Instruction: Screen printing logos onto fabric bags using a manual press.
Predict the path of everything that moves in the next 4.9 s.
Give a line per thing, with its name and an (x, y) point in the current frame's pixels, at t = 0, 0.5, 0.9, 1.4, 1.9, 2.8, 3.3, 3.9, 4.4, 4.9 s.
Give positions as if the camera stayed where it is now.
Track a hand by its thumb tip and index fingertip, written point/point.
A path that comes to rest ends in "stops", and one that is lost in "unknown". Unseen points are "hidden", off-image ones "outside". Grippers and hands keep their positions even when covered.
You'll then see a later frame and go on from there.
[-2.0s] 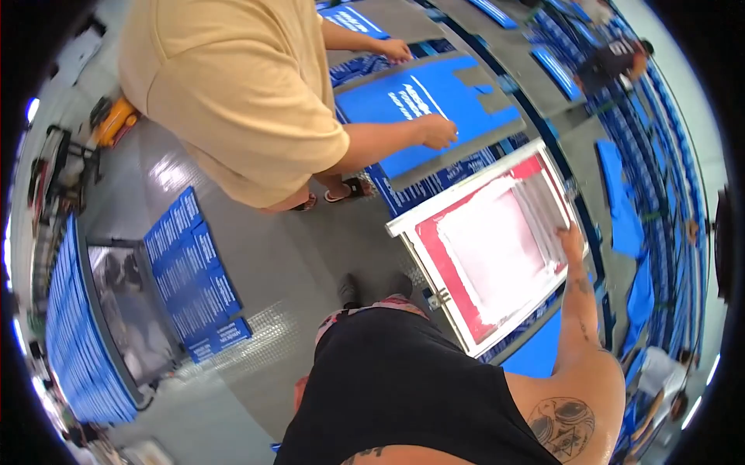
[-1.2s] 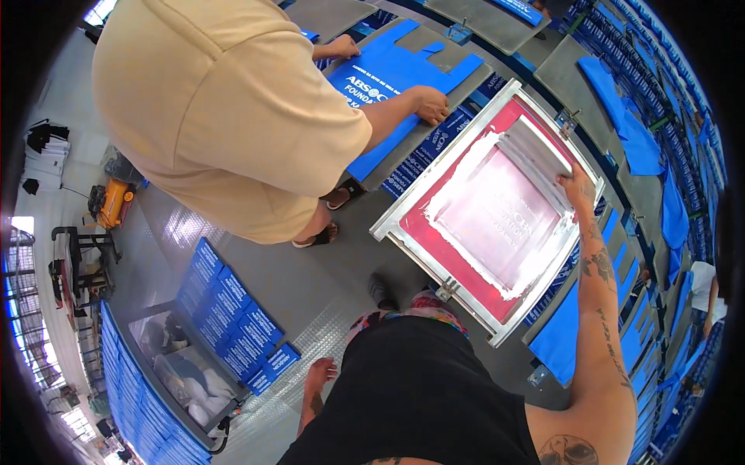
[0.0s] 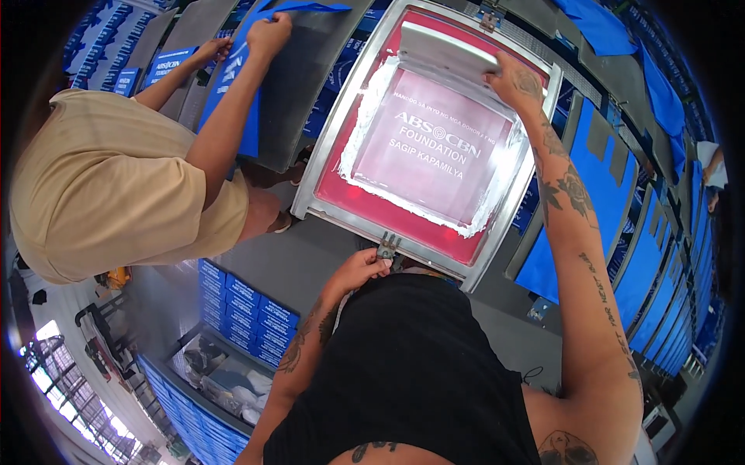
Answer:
red silk screen with metal frame: (428, 142) (430, 141) (427, 142) (420, 149) (425, 142) (423, 142) (412, 144) (480, 164) (547, 216) (433, 136)
metal-handled squeegee: (449, 52) (452, 49) (450, 49) (445, 57) (447, 52) (424, 110) (432, 168) (575, 234) (604, 305) (521, 181)
left hand: (389, 260)/(390, 264) (392, 248)/(392, 264) (386, 248)/(386, 267) (385, 250)/(379, 274) (388, 251)/(388, 266) (390, 252)/(394, 264) (361, 235)/(356, 245) (355, 171)/(361, 176) (434, 185)/(427, 195) (303, 158)/(307, 168)
right hand: (487, 74)/(498, 61) (488, 72)/(497, 52) (486, 72)/(489, 59) (478, 80)/(481, 57) (480, 74)/(480, 59) (471, 131)/(461, 116) (459, 214)/(468, 199) (575, 258)/(570, 243) (602, 330)/(601, 310) (527, 202)/(522, 195)

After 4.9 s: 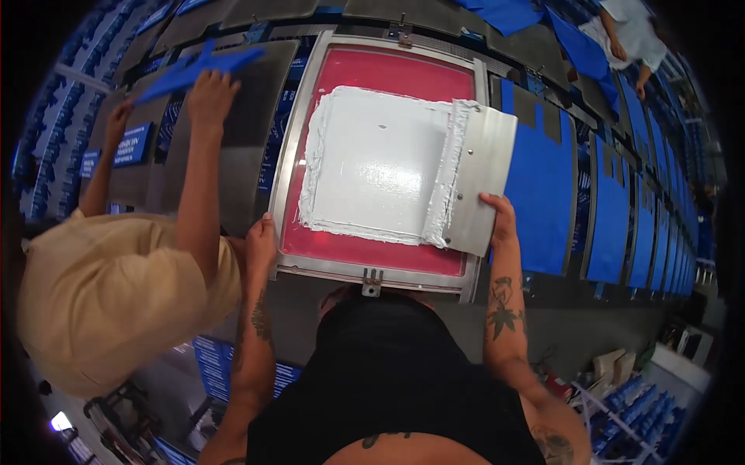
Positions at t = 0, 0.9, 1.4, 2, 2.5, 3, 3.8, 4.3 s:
red silk screen with metal frame: (382, 163) (382, 179) (382, 174) (386, 161) (386, 161) (386, 161) (386, 161) (380, 171)
metal-handled squeegee: (473, 178) (470, 181) (442, 146) (379, 229) (386, 160) (378, 204) (391, 90) (381, 85)
left hand: (269, 214)/(273, 222) (279, 208)/(280, 216) (277, 211)/(278, 209) (325, 234)/(338, 219) (338, 155)/(345, 145) (326, 201)/(337, 188) (356, 95)/(354, 69) (373, 278)/(373, 295)
right hand: (484, 195)/(477, 191) (482, 191)/(468, 189) (456, 160)/(460, 144) (431, 250)/(432, 233) (432, 170)/(433, 163) (427, 217)/(426, 210) (428, 102)/(427, 87) (419, 95)/(421, 80)

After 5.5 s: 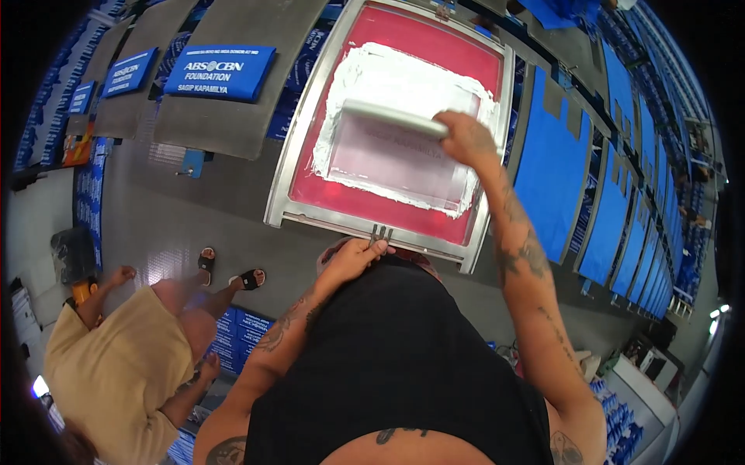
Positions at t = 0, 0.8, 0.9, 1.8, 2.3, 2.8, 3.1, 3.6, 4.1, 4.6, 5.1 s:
red silk screen with metal frame: (399, 130) (401, 127) (411, 128) (575, 315) (548, 194) (537, 190) (537, 191) (525, 198) (521, 199) (515, 206) (520, 211)
metal-handled squeegee: (396, 123) (494, 162) (504, 168) (572, 403) (602, 252) (592, 227) (591, 227) (580, 223) (582, 223) (582, 225) (579, 229)
left hand: (385, 243)/(392, 252) (284, 151)/(290, 164) (289, 158)/(294, 168) (517, 251)/(501, 261) (481, 203)/(470, 209) (472, 213)/(453, 220) (472, 207)/(453, 213) (465, 205)/(448, 209) (470, 211)/(456, 218) (461, 214)/(447, 218) (469, 209)/(451, 213)
right hand: (451, 135)/(438, 122) (502, 172)/(496, 169) (511, 186)/(504, 180) (561, 422)/(558, 407) (602, 271)/(595, 260) (596, 238)/(588, 231) (594, 238)/(584, 231) (586, 231)/(577, 226) (586, 237)/(578, 231) stops

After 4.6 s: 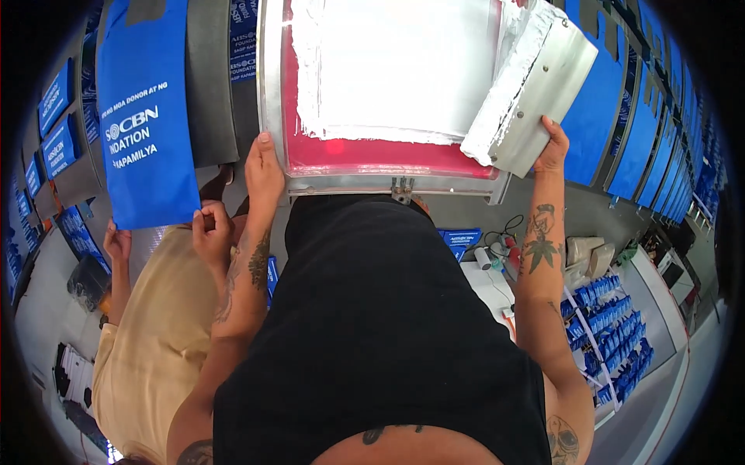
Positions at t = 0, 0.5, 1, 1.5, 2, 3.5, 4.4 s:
red silk screen with metal frame: (390, 79) (396, 85) (413, 37) (413, 37) (413, 37) (413, 37) (398, 40)
metal-handled squeegee: (533, 91) (528, 97) outside (417, 160) (430, 24) outside outside
left hand: (263, 134)/(271, 137) (264, 126)/(270, 131) (265, 86)/(241, 77) (340, 177)/(356, 156) (339, 17)/(344, 9) outside (409, 179)/(407, 198)
right hand: (547, 118)/(529, 103) (546, 116)/(529, 100) (485, 0)/outside (478, 178)/(482, 158) (500, 52)/(497, 35) outside outside

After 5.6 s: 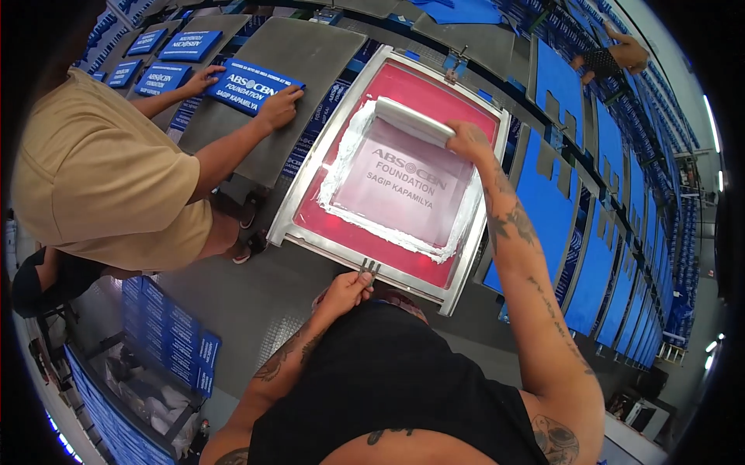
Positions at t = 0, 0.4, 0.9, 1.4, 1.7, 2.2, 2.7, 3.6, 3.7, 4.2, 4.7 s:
red silk screen with metal frame: (402, 174) (403, 173) (410, 183) (412, 175) (400, 173) (399, 184) (389, 193) (404, 180) stops
metal-handled squeegee: (416, 123) (379, 240) (495, 218) (486, 219) (479, 216) (477, 217) (478, 219) (394, 229) (389, 254) (418, 183) (423, 168)
left hand: (369, 274)/(369, 291) (374, 277)/(377, 290) (302, 192)/(296, 200) (293, 191)/(294, 205) (282, 187)/(280, 205) (288, 188)/(287, 202) (289, 197)/(290, 206) (344, 218)/(364, 205) (334, 241)/(354, 230) (370, 163)/(376, 160) (377, 156)/(380, 152)
right hand: (449, 142)/(444, 127) (412, 261)/(407, 243) (502, 227)/(492, 219) (494, 235)/(486, 230) (485, 230)/(476, 224) (483, 226)/(471, 222) (481, 236)/(471, 233) (430, 256)/(433, 239) (428, 281)/(432, 263) (452, 212)/(455, 201) (456, 200)/(458, 191)

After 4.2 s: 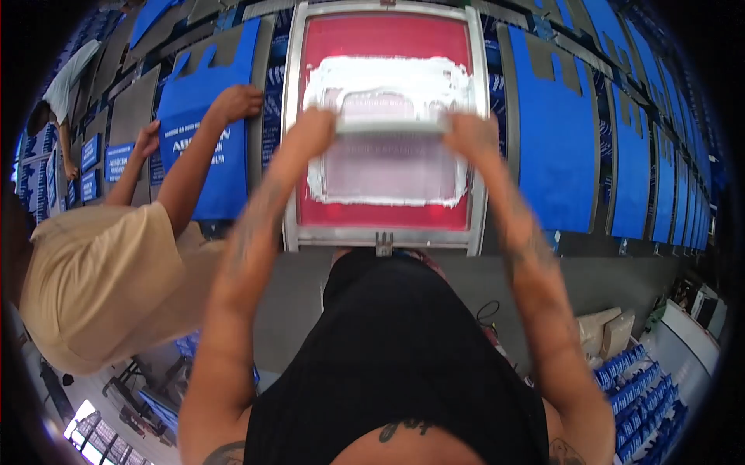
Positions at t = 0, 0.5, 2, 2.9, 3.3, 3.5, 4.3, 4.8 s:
red silk screen with metal frame: (387, 126) (387, 126) (383, 129) (381, 123) (379, 129) (386, 130) (395, 138) (400, 150)
metal-handled squeegee: (390, 128) (390, 110) (370, 47) (370, 180) (427, 140) (493, 140) (501, 146) (495, 147)
left hand: (329, 134)/(335, 126) (334, 121)/(337, 115) (384, 245)/(390, 264) (391, 249)/(392, 270) (327, 220)/(322, 221) (281, 193)/(279, 198) (278, 201)/(287, 208) (289, 195)/(296, 199)
right hand: (444, 143)/(444, 129) (444, 128)/(443, 116) (420, 53)/(409, 34) (423, 180)/(411, 164) (460, 168)/(464, 155) (497, 150)/(491, 148) (513, 161)/(502, 153) (507, 157)/(494, 155)

